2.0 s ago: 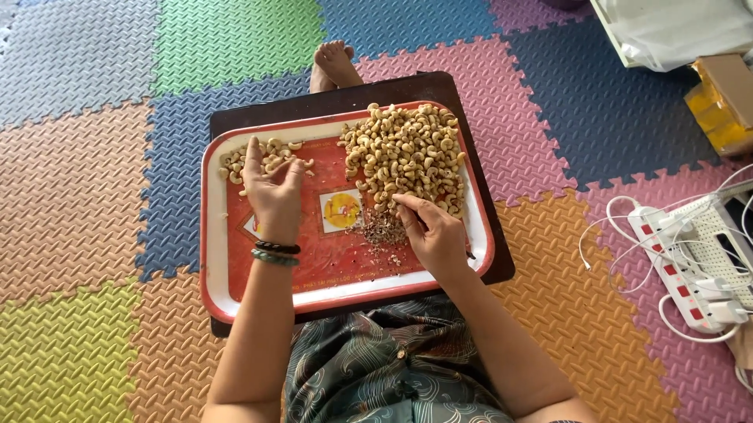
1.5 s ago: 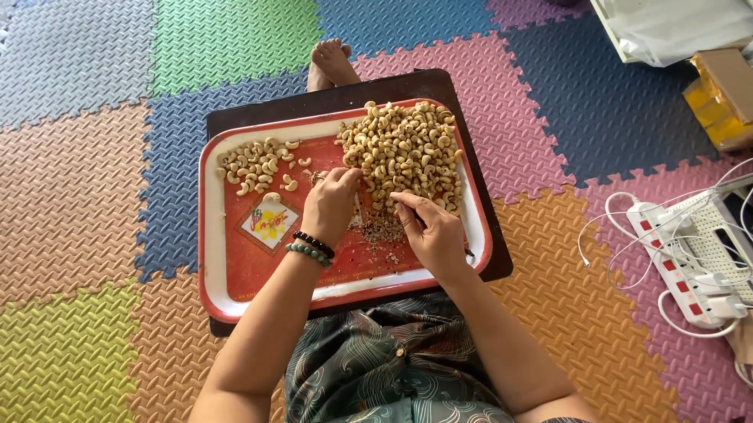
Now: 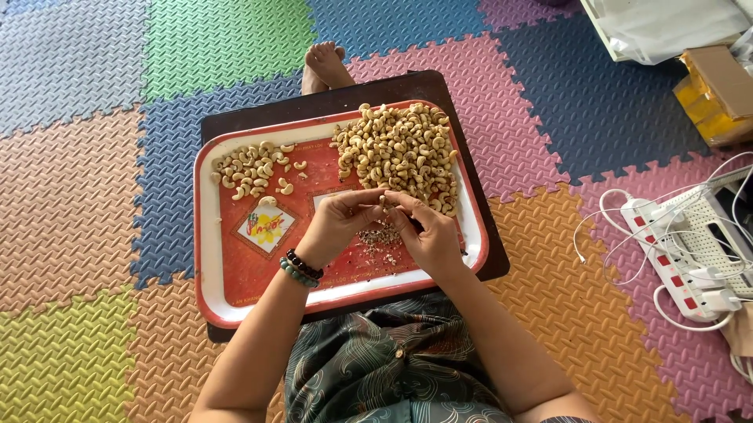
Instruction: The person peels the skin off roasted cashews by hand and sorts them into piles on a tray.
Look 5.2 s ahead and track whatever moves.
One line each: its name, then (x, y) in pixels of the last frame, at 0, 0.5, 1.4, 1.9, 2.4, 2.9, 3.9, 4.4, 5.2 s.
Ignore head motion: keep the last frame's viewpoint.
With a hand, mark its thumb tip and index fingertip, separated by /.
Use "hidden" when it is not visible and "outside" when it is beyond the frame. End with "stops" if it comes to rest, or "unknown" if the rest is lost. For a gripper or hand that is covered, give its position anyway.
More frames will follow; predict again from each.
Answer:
left hand: (376, 209)/(380, 189) (376, 209)/(380, 198) (374, 203)/(380, 194) (375, 206)/(378, 197) (370, 194)/(381, 206) (371, 199)/(381, 200) (372, 200)/(381, 198) (375, 210)/(377, 201) (369, 202)/(370, 188)

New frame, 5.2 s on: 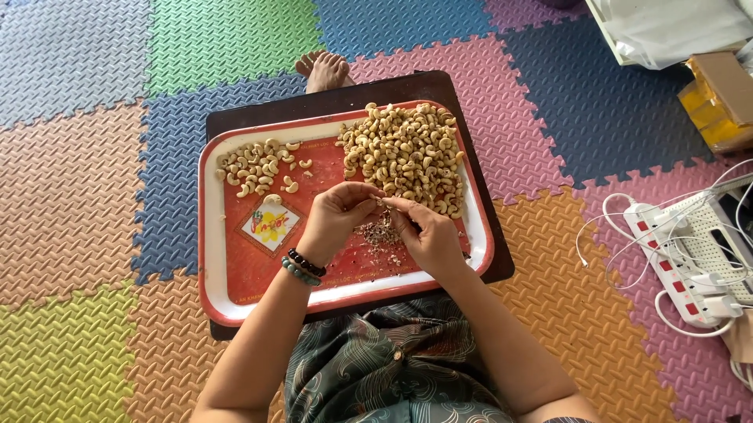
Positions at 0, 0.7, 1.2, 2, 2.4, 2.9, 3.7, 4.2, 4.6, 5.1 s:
left hand: (371, 202)/(372, 188) (381, 209)/(381, 189) (382, 211)/(382, 192) (378, 210)/(382, 197) (375, 205)/(382, 204) (378, 208)/(382, 192) (376, 204)/(383, 198) stops

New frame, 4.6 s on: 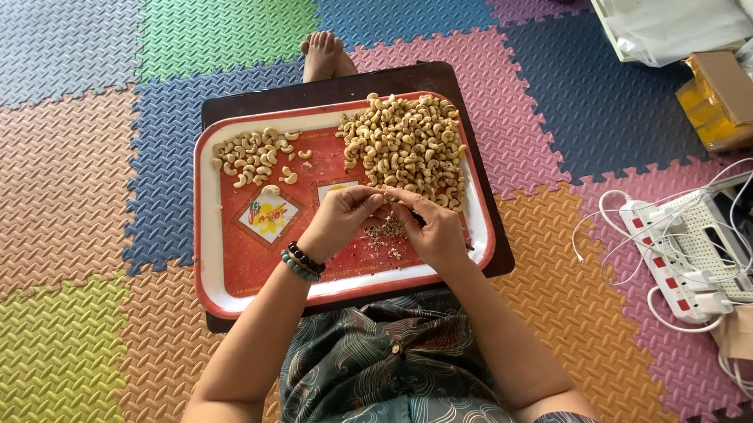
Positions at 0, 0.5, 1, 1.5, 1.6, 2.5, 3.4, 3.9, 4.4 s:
left hand: (376, 197)/(385, 194) (375, 195)/(385, 197) (374, 192)/(378, 182) (374, 195)/(381, 190) (375, 195)/(381, 190) (377, 197)/(381, 195) (379, 200)/(383, 194) (382, 200)/(379, 187) (334, 162)/(333, 157)
right hand: (392, 207)/(387, 190) (396, 207)/(387, 195) (394, 205)/(386, 195) (392, 207)/(387, 191) (392, 207)/(387, 191) (399, 208)/(387, 194) (391, 205)/(387, 188) (408, 196)/(397, 181) (411, 197)/(402, 185)

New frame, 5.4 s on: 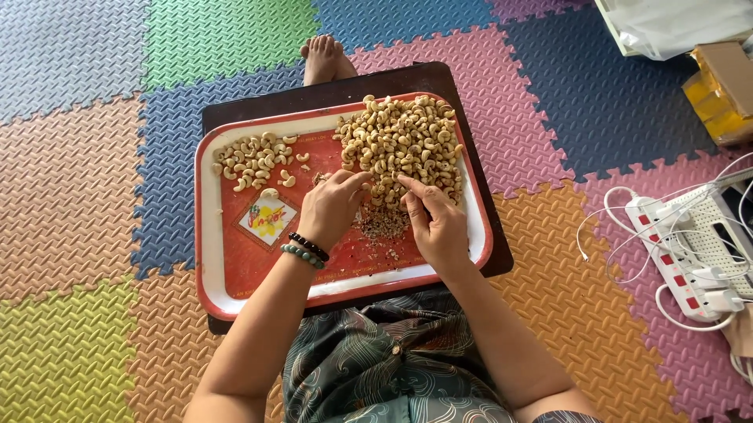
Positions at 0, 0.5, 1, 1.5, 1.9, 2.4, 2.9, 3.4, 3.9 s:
left hand: (367, 189)/(369, 177) (375, 195)/(381, 179) (371, 193)/(375, 184) (373, 195)/(377, 184) (371, 197)/(376, 178) (382, 208)/(386, 183) stops
right hand: (408, 196)/(400, 179) (393, 202)/(383, 186) (388, 207)/(383, 194) (387, 211)/(381, 201) (390, 207)/(386, 188) stops

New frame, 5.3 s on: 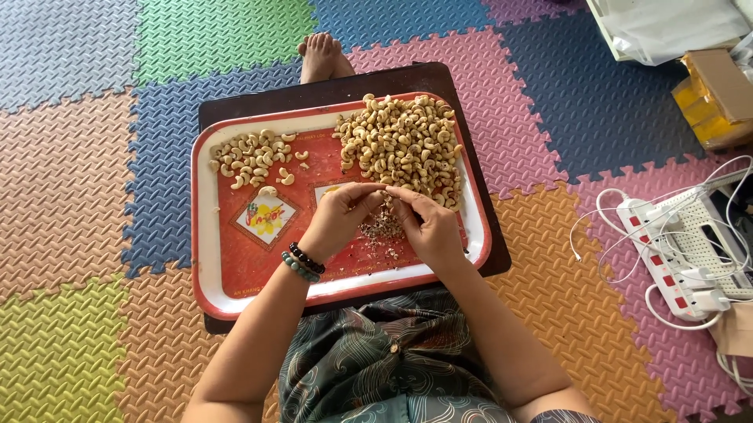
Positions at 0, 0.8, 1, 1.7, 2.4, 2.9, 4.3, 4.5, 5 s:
roasted cashew: (385, 194) (379, 190) (382, 195) (369, 192) hidden hidden hidden hidden hidden
left hand: (377, 198)/(382, 189) (374, 198)/(372, 178) (382, 206)/(376, 182) (369, 196)/(362, 176) (350, 168)/(349, 158) (369, 185)/(375, 176) (385, 202)/(383, 193) stops

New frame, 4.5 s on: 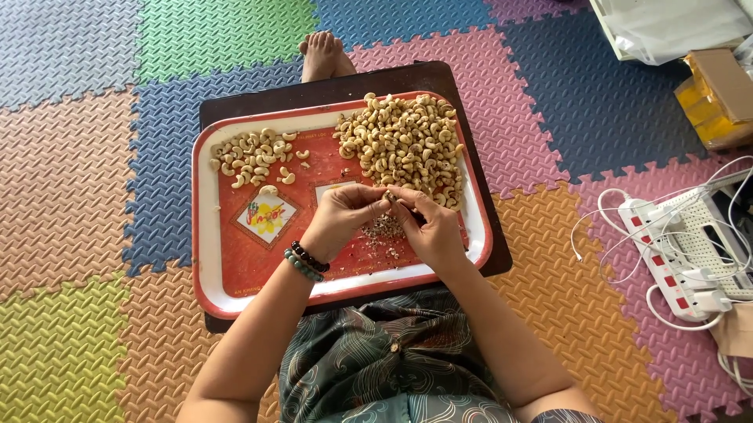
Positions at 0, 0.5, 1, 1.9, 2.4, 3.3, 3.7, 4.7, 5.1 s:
left hand: (386, 203)/(385, 194) (389, 201)/(384, 191) (385, 200)/(384, 198) (378, 191)/(384, 188) (332, 158)/(342, 168) (371, 178)/(368, 172) (379, 193)/(378, 182) (379, 199)/(384, 187) (378, 197)/(383, 188)
right hand: (392, 204)/(387, 187) (398, 199)/(394, 183) (398, 203)/(389, 189) (398, 199)/(391, 184) (399, 199)/(392, 186) (406, 198)/(397, 185) (394, 204)/(386, 189) (392, 202)/(387, 187) (391, 199)/(383, 190)

